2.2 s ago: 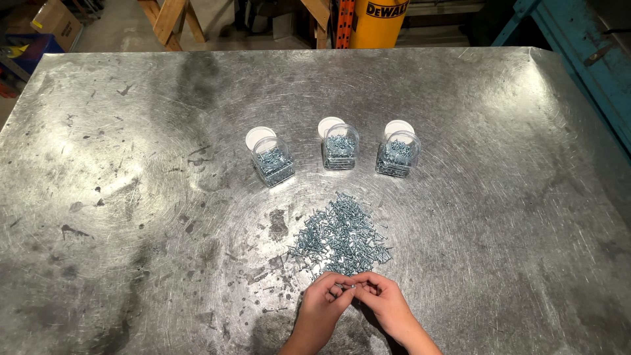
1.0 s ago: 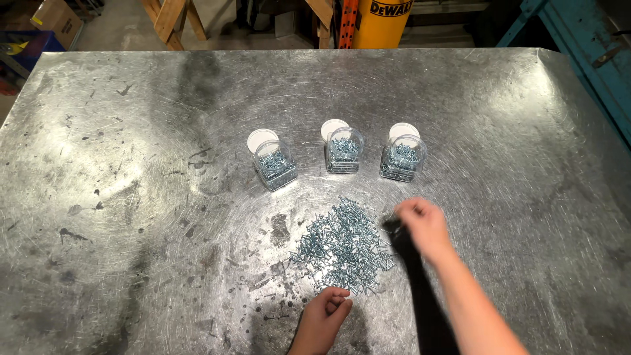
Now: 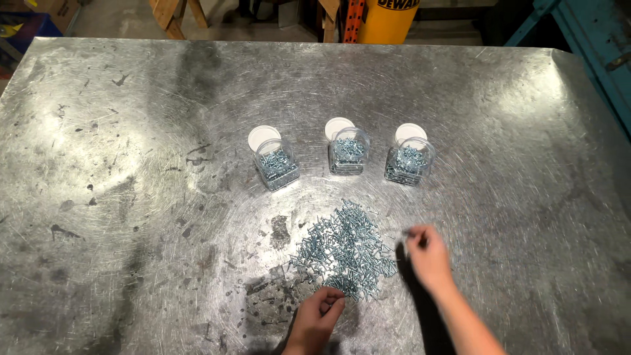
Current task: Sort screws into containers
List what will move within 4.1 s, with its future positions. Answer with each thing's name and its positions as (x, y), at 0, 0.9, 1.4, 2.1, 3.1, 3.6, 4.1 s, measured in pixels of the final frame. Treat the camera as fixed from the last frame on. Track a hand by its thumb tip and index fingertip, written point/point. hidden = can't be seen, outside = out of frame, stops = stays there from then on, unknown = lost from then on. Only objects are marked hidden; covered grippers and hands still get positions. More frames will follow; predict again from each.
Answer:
small silver screw: hidden (386, 273) (384, 269) (354, 307) (351, 305) stops
left hand: (343, 302)/(347, 299) (342, 318)/(347, 318) (343, 318)/(347, 318) (350, 311)/(351, 307) (343, 302)/(345, 304) stops
right hand: (412, 239)/(409, 233) (387, 274)/(392, 279) (387, 268)/(389, 278) (354, 315)/(361, 317) (353, 310)/(353, 307) stops

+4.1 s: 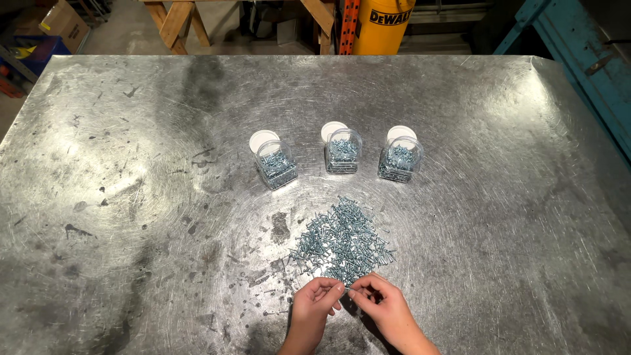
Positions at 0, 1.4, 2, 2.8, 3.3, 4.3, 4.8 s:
small silver screw: (348, 289) (347, 287) (406, 197) hidden hidden hidden hidden
small silver screw: hidden hidden hidden hidden (391, 263) (352, 291) (343, 290)
left hand: (341, 287)/(341, 290) (342, 288)/(341, 286) (333, 280)/(333, 277) (329, 283)/(330, 283) (332, 285)/(334, 287) (349, 296)/(350, 291) (344, 300)/(342, 292)
right hand: (351, 294)/(350, 293) (350, 292)/(351, 292) (409, 197)/(407, 195) (417, 188)/(419, 183) (391, 265)/(397, 262) (352, 296)/(349, 289) (345, 296)/(342, 291)

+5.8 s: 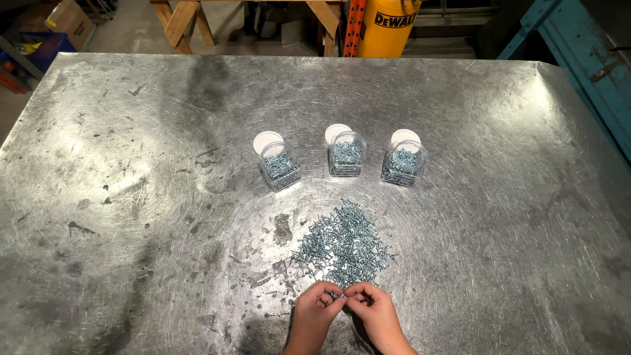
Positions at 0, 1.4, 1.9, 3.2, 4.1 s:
small silver screw: (344, 295) (296, 236) (274, 158) hidden hidden
left hand: (343, 301)/(341, 298) (295, 237)/(294, 234) (274, 158)/(271, 160) (313, 279)/(317, 276) (351, 295)/(352, 298)
right hand: (345, 300)/(344, 295) (362, 292)/(367, 285) (360, 298)/(366, 295) (363, 298)/(366, 295) (357, 300)/(357, 300)

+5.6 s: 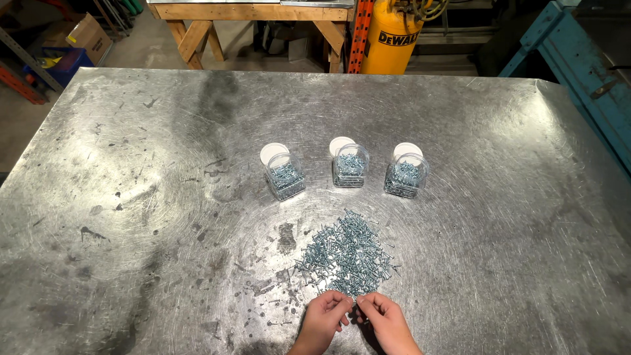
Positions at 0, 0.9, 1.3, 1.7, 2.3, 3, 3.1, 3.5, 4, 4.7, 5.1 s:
small silver screw: (355, 300) (331, 288) (287, 218) (282, 167) hidden hidden hidden hidden hidden hidden hidden
small silver screw: hidden hidden hidden hidden hidden hidden hidden (363, 270) (357, 287) (354, 290) (353, 291)
left hand: (351, 301)/(349, 307) (332, 290)/(332, 287) (285, 222)/(289, 219) (280, 169)/(283, 170) (291, 168)/(295, 172) (302, 258)/(304, 263) (310, 282)/(315, 284) (329, 293)/(333, 299) (356, 291)/(356, 288) (351, 291)/(354, 284) (350, 291)/(353, 286)
right hand: (359, 300)/(362, 314) (358, 305)/(352, 298) (360, 306)/(355, 301) (362, 299)/(355, 295) (365, 299)/(358, 294) (361, 276)/(366, 277) (357, 271)/(364, 272) (364, 271)/(364, 275) (359, 293)/(358, 293) stops

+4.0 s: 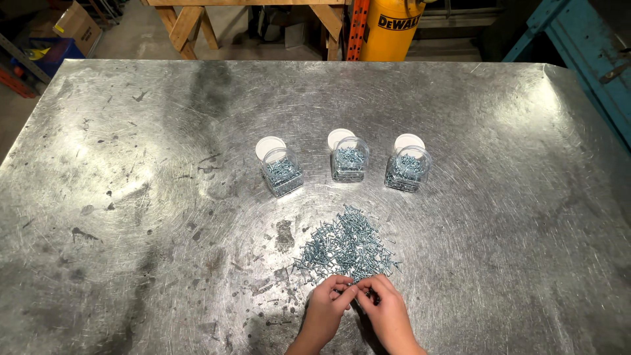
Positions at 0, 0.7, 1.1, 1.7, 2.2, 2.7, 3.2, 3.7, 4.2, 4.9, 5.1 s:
small silver screw: (355, 285) (352, 289) (351, 289) (304, 229) (275, 163) hidden hidden hidden hidden hidden hidden
small silver screw: hidden hidden hidden hidden hidden hidden (363, 299) (361, 302) (342, 304) (349, 295) (349, 294)
left hand: (355, 289)/(354, 286) (349, 291)/(352, 282) (348, 291)/(351, 284) (302, 229)/(304, 231) (271, 165)/(272, 169) (279, 189)/(278, 186) (298, 288)/(295, 286) (286, 279)/(283, 266) (320, 297)/(319, 296) (345, 295)/(348, 290) (347, 295)/(349, 290)
right hand: (357, 291)/(357, 291) (356, 292)/(353, 295) (359, 291)/(355, 296) (361, 293)/(356, 293) (363, 290)/(357, 290) (368, 295)/(366, 290) (365, 304)/(363, 298) (364, 307)/(361, 301) (344, 308)/(340, 307) (350, 302)/(349, 298) (350, 300)/(348, 298)

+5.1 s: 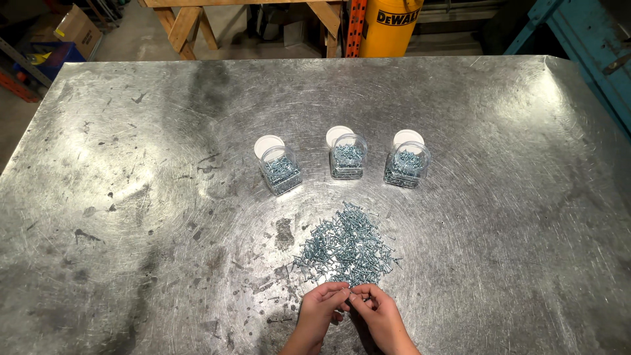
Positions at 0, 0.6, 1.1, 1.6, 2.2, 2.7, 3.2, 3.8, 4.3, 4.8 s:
small silver screw: (350, 291) (365, 258) (359, 153) hidden hidden hidden hidden hidden hidden hidden
small silver screw: hidden hidden hidden hidden hidden hidden hidden hidden (360, 281) (340, 287)
left hand: (347, 292)/(350, 287) (342, 287)/(343, 282) (328, 298)/(331, 291) (325, 295)/(327, 291) (327, 301)/(332, 299) (338, 305)/(340, 300) unknown
right hand: (350, 296)/(349, 295) (365, 258)/(362, 262) (362, 153)/(363, 156) (362, 172)/(363, 171) (389, 311)/(390, 302) (367, 277)/(369, 271) (365, 274)/(366, 270) (368, 273)/(365, 270) (363, 285)/(362, 280) (342, 289)/(343, 287)

